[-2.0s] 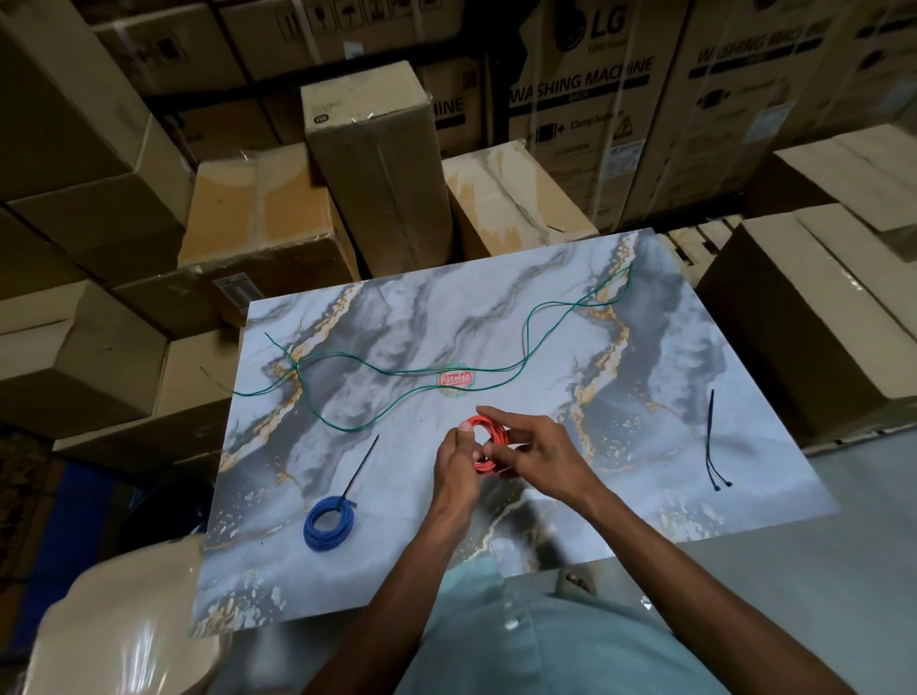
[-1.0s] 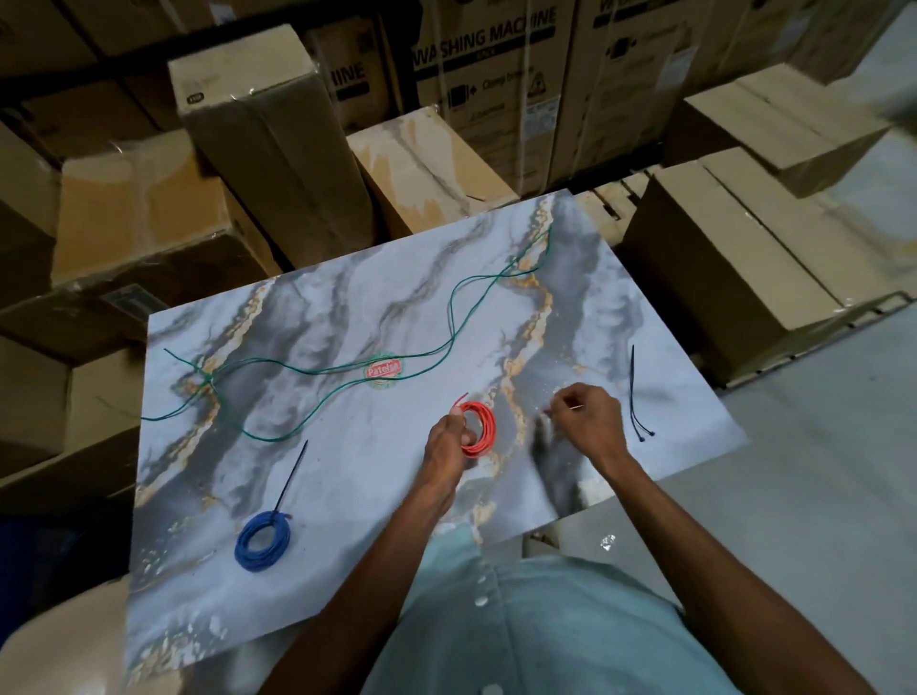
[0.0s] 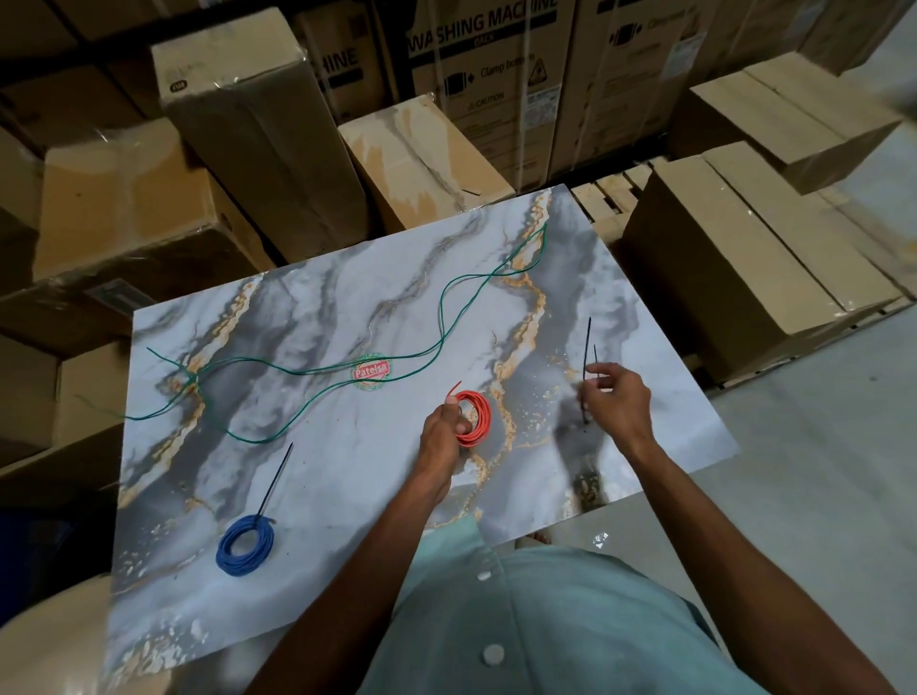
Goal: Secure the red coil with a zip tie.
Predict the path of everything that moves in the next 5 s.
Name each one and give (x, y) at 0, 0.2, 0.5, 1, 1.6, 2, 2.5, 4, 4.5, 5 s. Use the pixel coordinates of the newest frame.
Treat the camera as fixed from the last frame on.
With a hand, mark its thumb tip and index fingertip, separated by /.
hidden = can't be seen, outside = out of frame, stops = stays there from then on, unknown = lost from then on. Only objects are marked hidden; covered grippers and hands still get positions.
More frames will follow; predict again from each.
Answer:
red rope coil: (470, 417) (456, 417) (414, 420) (373, 438) (361, 443) (341, 439) (328, 445) (373, 443) (373, 448) (377, 450)
black zip tie: (585, 370) (528, 375) (464, 388) (391, 422) (354, 445) (361, 454) (354, 448) (373, 462) (360, 472) (360, 458)
left hand: (452, 409)/(465, 418) (436, 407)/(450, 424) (392, 412)/(407, 428) (347, 428)/(365, 445) (333, 431)/(354, 451) (311, 429)/(337, 442) (298, 436)/(326, 449) (354, 429)/(371, 443) stops
right hand: (587, 388)/(587, 377) (526, 386)/(520, 385) (464, 395)/(458, 396) (399, 435)/(398, 421) (398, 458)/(389, 456) (406, 468)/(399, 463) (386, 431)/(372, 432) (374, 440)/(370, 461) (376, 447)/(377, 452) (381, 416)/(376, 424)

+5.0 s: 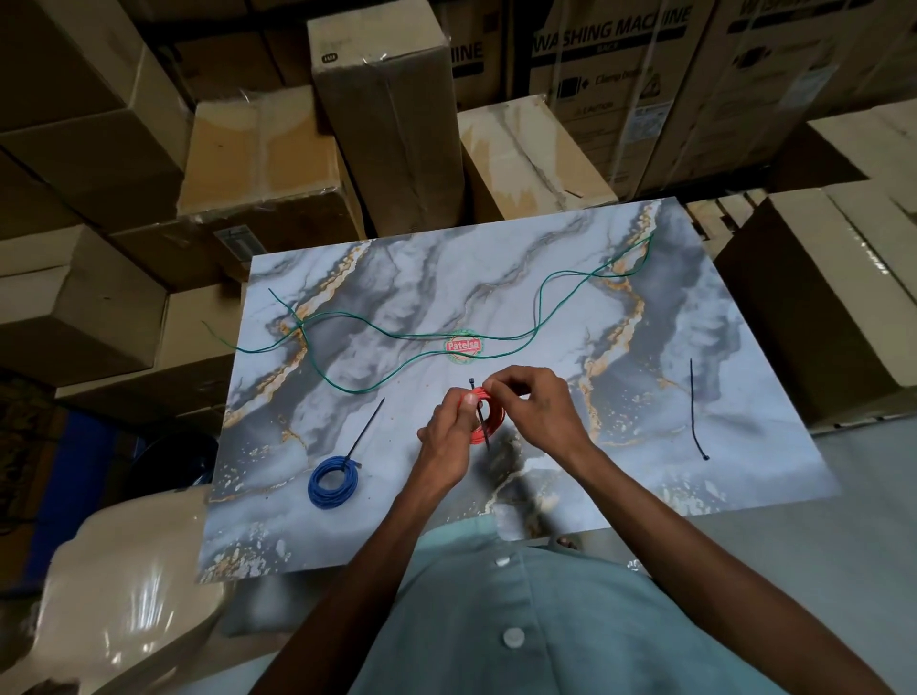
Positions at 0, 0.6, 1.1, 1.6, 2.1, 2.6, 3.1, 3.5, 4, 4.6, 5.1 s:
red rope coil: (484, 414) (487, 417) (486, 424) (487, 428) (472, 411) (487, 423) (490, 425) stops
black zip tie: (480, 416) (484, 433) (496, 451) (485, 440) (471, 412) (482, 391) (482, 392) (484, 389) (488, 393) (497, 397) (494, 398)
left hand: (468, 390)/(480, 406) (470, 391)/(484, 407) (473, 395)/(491, 405) (471, 404)/(484, 420) (455, 396)/(468, 400) (477, 397)/(492, 408) (476, 399)/(492, 415) (479, 398)/(493, 415) (481, 401)/(488, 418) (489, 408)/(496, 418) (488, 407)/(495, 416)
right hand: (492, 383)/(486, 390) (481, 375)/(479, 392) (479, 382)/(470, 384) (495, 379)/(481, 365) (479, 432)/(463, 424) (495, 361)/(490, 331) (496, 377)/(492, 369) (501, 383)/(495, 378) (503, 385)/(495, 375) (503, 393)/(500, 385) (509, 394)/(499, 392)

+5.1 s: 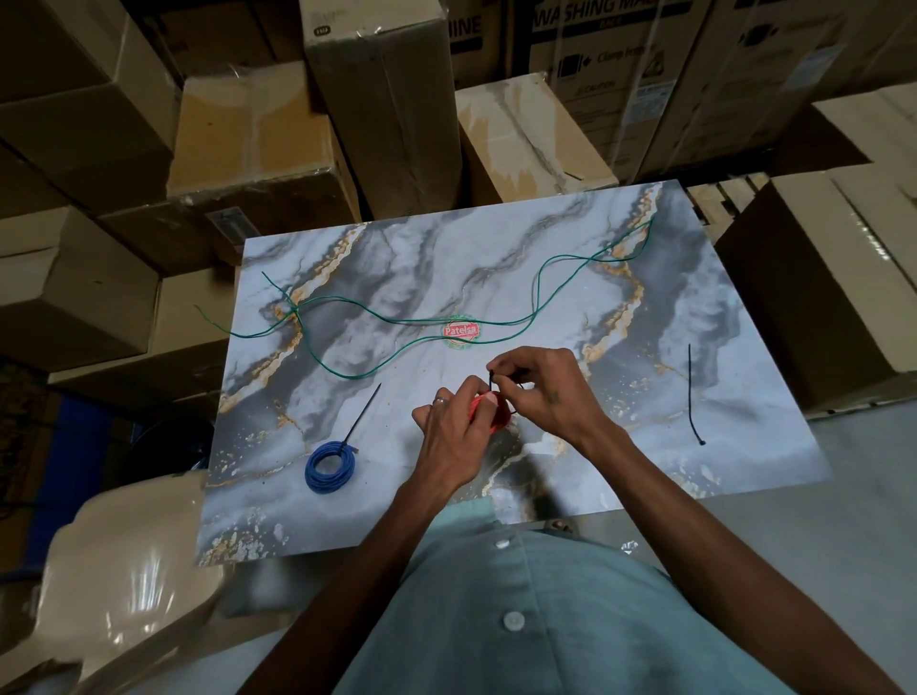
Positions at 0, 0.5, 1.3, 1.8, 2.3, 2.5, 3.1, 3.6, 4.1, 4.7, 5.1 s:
red rope coil: (493, 413) (489, 411) (486, 414) (487, 418) (483, 417) (483, 418) (493, 422) (494, 442) (489, 441) (473, 447) (473, 447)
black zip tie: (491, 383) (493, 384) (497, 388) (495, 394) (493, 390) (493, 392) (503, 391) (503, 397) (496, 381) (492, 381) (485, 383)
left hand: (486, 392)/(492, 401) (483, 393)/(490, 402) (485, 400)/(488, 409) (486, 406)/(488, 415) (483, 400)/(484, 413) (483, 404)/(484, 415) (490, 407)/(494, 416) (489, 417)/(492, 438) (482, 413)/(483, 434) (468, 410)/(460, 444) (460, 412)/(461, 440)
right hand: (507, 379)/(497, 377) (503, 381)/(497, 367) (506, 396)/(499, 378) (506, 397)/(499, 387) (495, 407)/(495, 382) (495, 410)/(494, 386) (508, 373)/(499, 369) (518, 362)/(517, 345) (492, 390)/(486, 394) (486, 397)/(483, 398) (479, 404)/(475, 400)

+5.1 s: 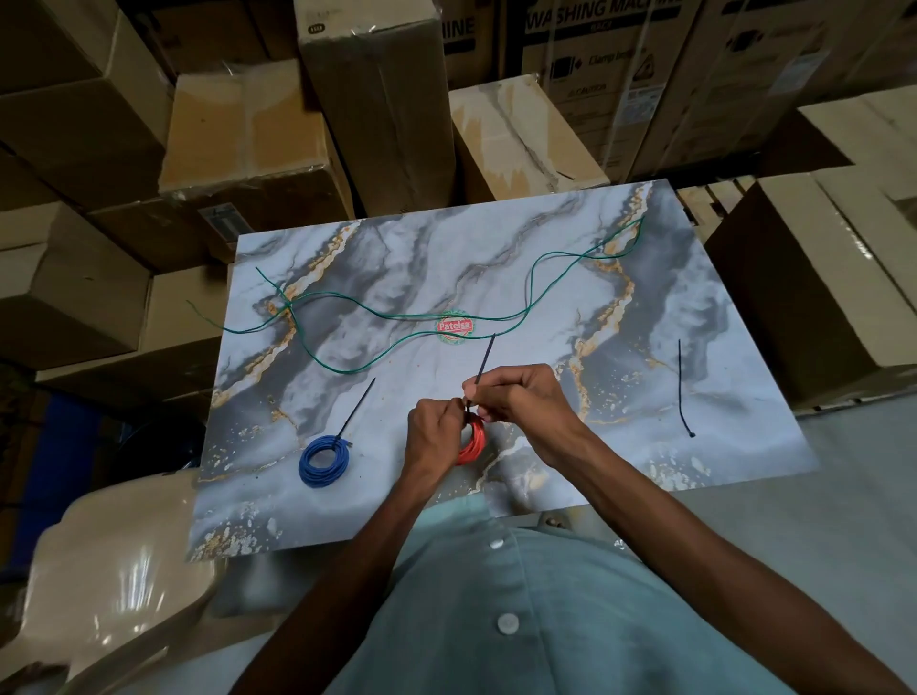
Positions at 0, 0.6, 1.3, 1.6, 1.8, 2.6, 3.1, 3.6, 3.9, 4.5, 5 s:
red rope coil: (467, 438) (477, 433) (470, 442) (471, 437) (472, 437) (476, 431) (470, 443) (476, 428) (470, 431) (461, 431) (414, 419)
black zip tie: (479, 374) (491, 368) (481, 369) (486, 366) (487, 363) (489, 359) (475, 371) (478, 349) (473, 358) (470, 357) (380, 376)
left hand: (455, 403)/(455, 431) (471, 383)/(474, 417) (473, 404)/(480, 424) (476, 397)/(474, 426) (476, 399)/(482, 419) (469, 398)/(472, 424) (459, 409)/(480, 422) (461, 389)/(479, 410) (461, 391)/(473, 417) (458, 396)/(469, 414) (396, 402)/(411, 406)
right hand: (473, 394)/(469, 391) (489, 373)/(485, 366) (482, 390)/(473, 387) (484, 381)/(474, 380) (488, 378)/(478, 374) (486, 369)/(479, 365) (463, 402)/(459, 404) (477, 358)/(472, 356) (474, 371)/(468, 371) (475, 375)/(465, 370) (416, 426)/(420, 419)

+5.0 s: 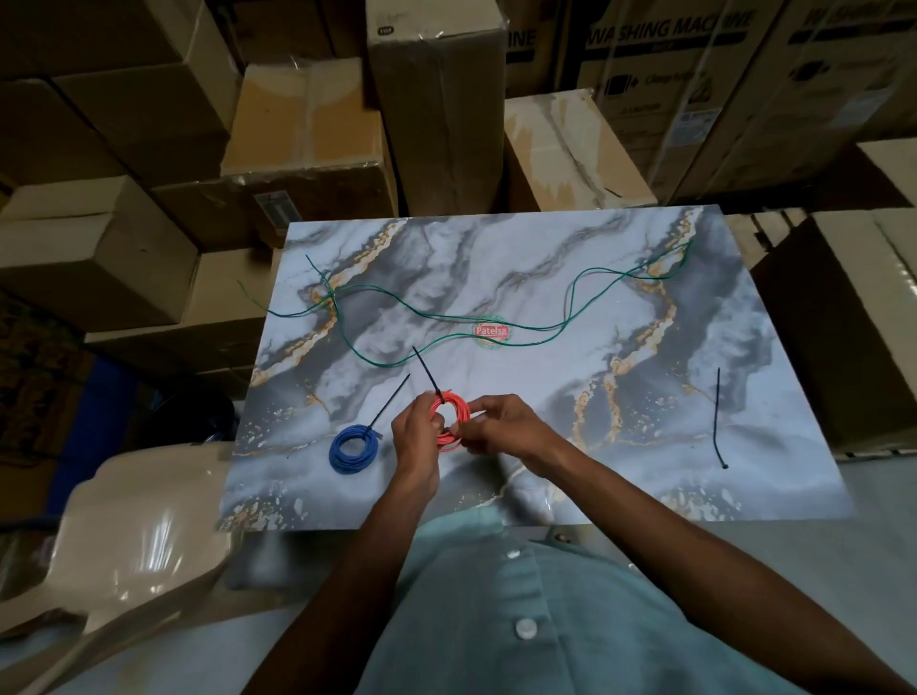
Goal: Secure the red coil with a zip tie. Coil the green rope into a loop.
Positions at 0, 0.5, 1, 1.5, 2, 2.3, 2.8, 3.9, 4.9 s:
red rope coil: (449, 418) (425, 435) (401, 457) stops
black zip tie: (427, 373) (415, 391) (404, 407) (385, 404) (400, 395) stops
green rope: (491, 328) (491, 328) (491, 328) (491, 328) (491, 328) (491, 328) (482, 338) (472, 314) (468, 334)
left hand: (433, 400)/(446, 405) (400, 436)/(399, 420) (382, 447)/(388, 439) (364, 430)/(372, 424) (397, 392)/(408, 389) (418, 362)/(427, 356) (404, 343)/(413, 333) (435, 304)/(444, 328) (456, 356)/(494, 361)
right hand: (451, 425)/(454, 419) (436, 448)/(441, 450) (402, 470)/(414, 469) (420, 453)/(429, 465) (462, 426)/(452, 442) (470, 371)/(466, 384) (424, 354)/(423, 355) (468, 294)/(446, 283) (458, 346)/(433, 332)

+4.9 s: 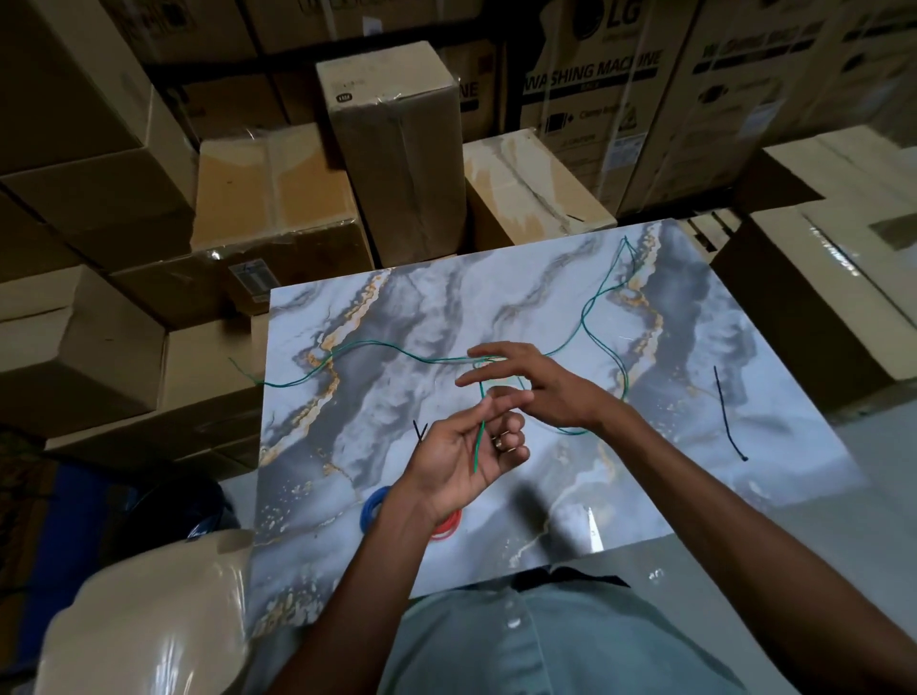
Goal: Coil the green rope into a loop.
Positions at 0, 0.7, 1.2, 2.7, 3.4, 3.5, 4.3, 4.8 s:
green rope: (487, 375) (573, 374) (578, 377) (556, 397) (548, 393) (543, 397) (535, 404) (553, 414)
left hand: (497, 402)/(536, 401) (559, 389)/(589, 343) (505, 363)/(506, 318) (561, 457)/(585, 468) (553, 381)/(562, 363) (543, 378)/(537, 354) (491, 376)/(474, 344) (565, 427)/(599, 413)
right hand: (490, 391)/(462, 380) (557, 405)/(533, 403) (577, 416)/(572, 439) (566, 427)/(571, 448) (539, 431)/(570, 458) (541, 425)/(556, 458) (583, 424)/(592, 451) (574, 380)/(584, 401)

